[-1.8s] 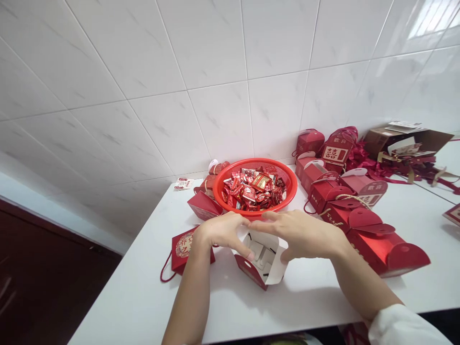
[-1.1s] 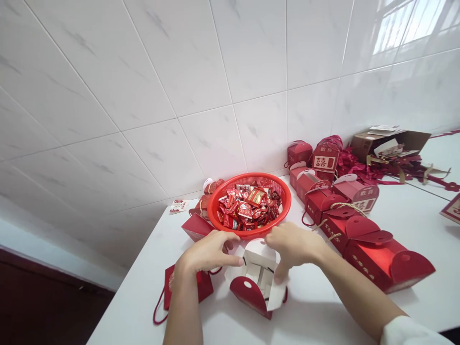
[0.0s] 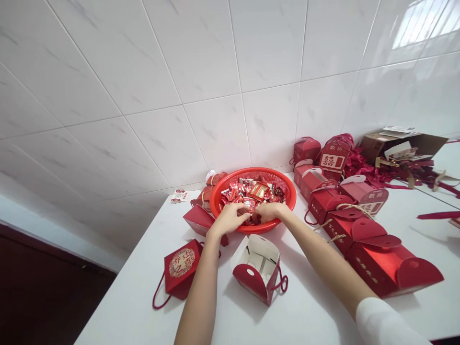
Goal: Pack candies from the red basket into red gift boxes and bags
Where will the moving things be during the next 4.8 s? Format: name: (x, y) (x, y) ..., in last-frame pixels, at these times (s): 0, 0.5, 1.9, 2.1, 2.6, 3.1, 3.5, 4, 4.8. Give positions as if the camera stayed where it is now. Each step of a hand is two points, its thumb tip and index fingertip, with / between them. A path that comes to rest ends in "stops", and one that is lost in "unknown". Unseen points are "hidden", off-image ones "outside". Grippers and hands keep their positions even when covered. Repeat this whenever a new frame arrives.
handful of wrapped candies: hidden (244, 207) (239, 201) (240, 202) (240, 203) (239, 203) (243, 203) (237, 201) (235, 201)
left hand: (250, 214)/(254, 213) (247, 209)/(254, 214) (252, 206)/(247, 197) (251, 202)/(248, 203) (254, 204)/(251, 207) (251, 200)/(239, 208) (250, 200)/(238, 208) (246, 198)/(235, 206) (244, 199)/(232, 206)
right hand: (264, 224)/(255, 226) (252, 228)/(250, 226) (254, 204)/(256, 199) (257, 192)/(260, 192) (256, 189)/(252, 188) (271, 217)/(266, 207) (258, 204)/(258, 199) (262, 198)/(261, 189) (266, 189)/(267, 185)

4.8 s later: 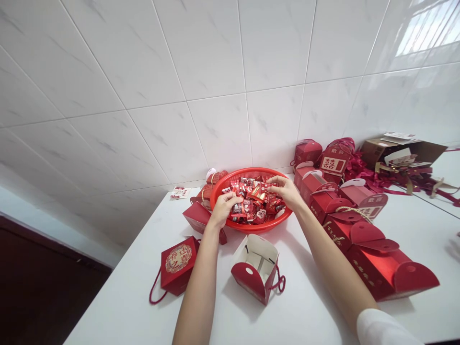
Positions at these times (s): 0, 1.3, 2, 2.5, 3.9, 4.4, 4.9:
red gift box with cord handles: (255, 270) (255, 270) (255, 270) (263, 268) (276, 267) (278, 264) (279, 264)
handful of wrapped candies: (236, 199) (231, 194) (229, 192) (262, 239) hidden hidden hidden
left hand: (245, 198)/(233, 205) (241, 192)/(237, 192) (244, 193)/(240, 193) (270, 244)/(271, 242) (272, 280)/(268, 254) (281, 284)/(275, 258) (277, 272)/(265, 256)
right hand: (267, 189)/(268, 185) (255, 198)/(263, 202) (260, 243)/(272, 239) (282, 239)/(286, 239) (265, 229)/(273, 228) (285, 273)/(274, 242) (288, 269)/(275, 230)

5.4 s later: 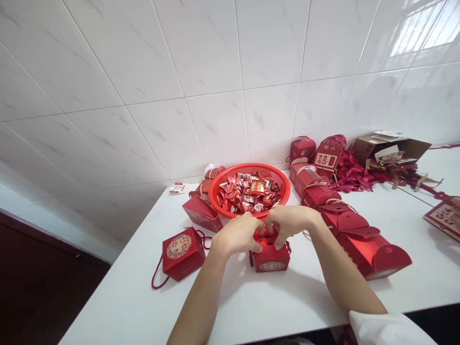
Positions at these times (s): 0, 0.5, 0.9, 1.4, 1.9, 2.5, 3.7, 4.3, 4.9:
red gift box with cord handles: (270, 250) (269, 248) (269, 248) (269, 250) (269, 250) (274, 235) (354, 188) (341, 189) (341, 189)
red gift box with round gold emblem: (183, 254) (183, 254) (183, 254) (183, 254) (183, 254) (183, 254) (183, 254) (179, 257) (200, 258)
left hand: (259, 250)/(260, 241) (257, 249)/(252, 245) (260, 253)/(252, 239) (262, 256)/(253, 241) (258, 255)/(257, 236) (276, 213)/(274, 181) (189, 204)/(189, 197) (181, 202)/(182, 195) (188, 203)/(193, 197)
right hand: (275, 258)/(276, 238) (278, 242)/(283, 235) (280, 243)/(281, 231) (282, 245)/(281, 234) (275, 227)/(271, 211) (264, 208)/(269, 193) (354, 169)/(353, 169) (192, 241)/(193, 232) (203, 238)/(199, 231)

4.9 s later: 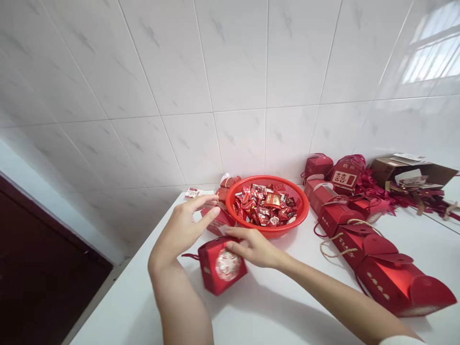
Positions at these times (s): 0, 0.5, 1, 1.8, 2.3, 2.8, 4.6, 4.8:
red gift box with round gold emblem: (223, 265) (267, 245) (273, 249) (277, 264) (273, 270) (275, 281) (271, 265) (271, 265)
left hand: (219, 207)/(221, 202) (267, 230)/(264, 229) (255, 240)/(267, 236) (254, 248)/(271, 236) (255, 252)/(269, 241) (253, 251)/(264, 249) (261, 210)/(265, 208) (260, 207)/(261, 201)
right hand: (227, 244)/(220, 237) (270, 222)/(267, 210) (282, 227)/(279, 223) (301, 253)/(296, 253) (287, 276)/(282, 280) (291, 305)/(279, 286) (255, 205)/(255, 200) (267, 207)/(261, 201)

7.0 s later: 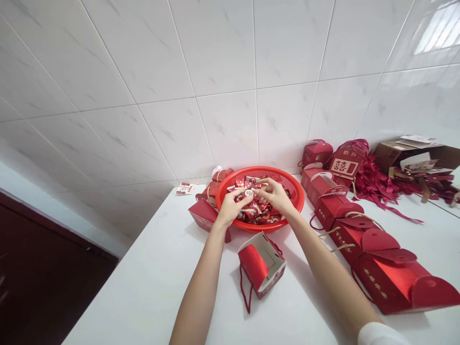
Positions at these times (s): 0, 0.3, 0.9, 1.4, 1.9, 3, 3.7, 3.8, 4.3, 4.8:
right hand: (254, 190)/(255, 186) (262, 226)/(259, 221) (259, 221)/(260, 222) (257, 199)/(262, 203) (258, 226)/(243, 226) (252, 222)/(255, 220) (274, 195)/(270, 197) (279, 197)/(272, 199) (283, 218)/(272, 216) (266, 194)/(271, 192)

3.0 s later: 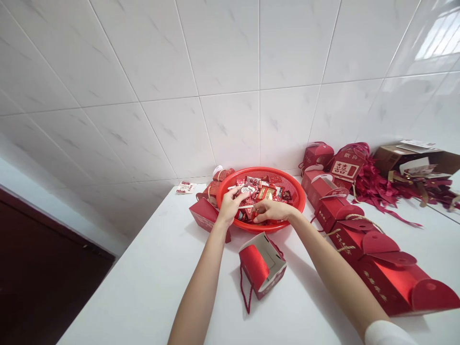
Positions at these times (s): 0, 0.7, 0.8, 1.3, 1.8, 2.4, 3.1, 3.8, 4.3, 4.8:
right hand: (253, 222)/(256, 220) (275, 196)/(271, 197) (280, 198)/(272, 199) (283, 219)/(272, 217) (267, 195)/(272, 192) (271, 190)/(270, 188) (258, 204)/(257, 195) (275, 207)/(264, 193) (268, 209)/(267, 206) (265, 201)/(264, 201)

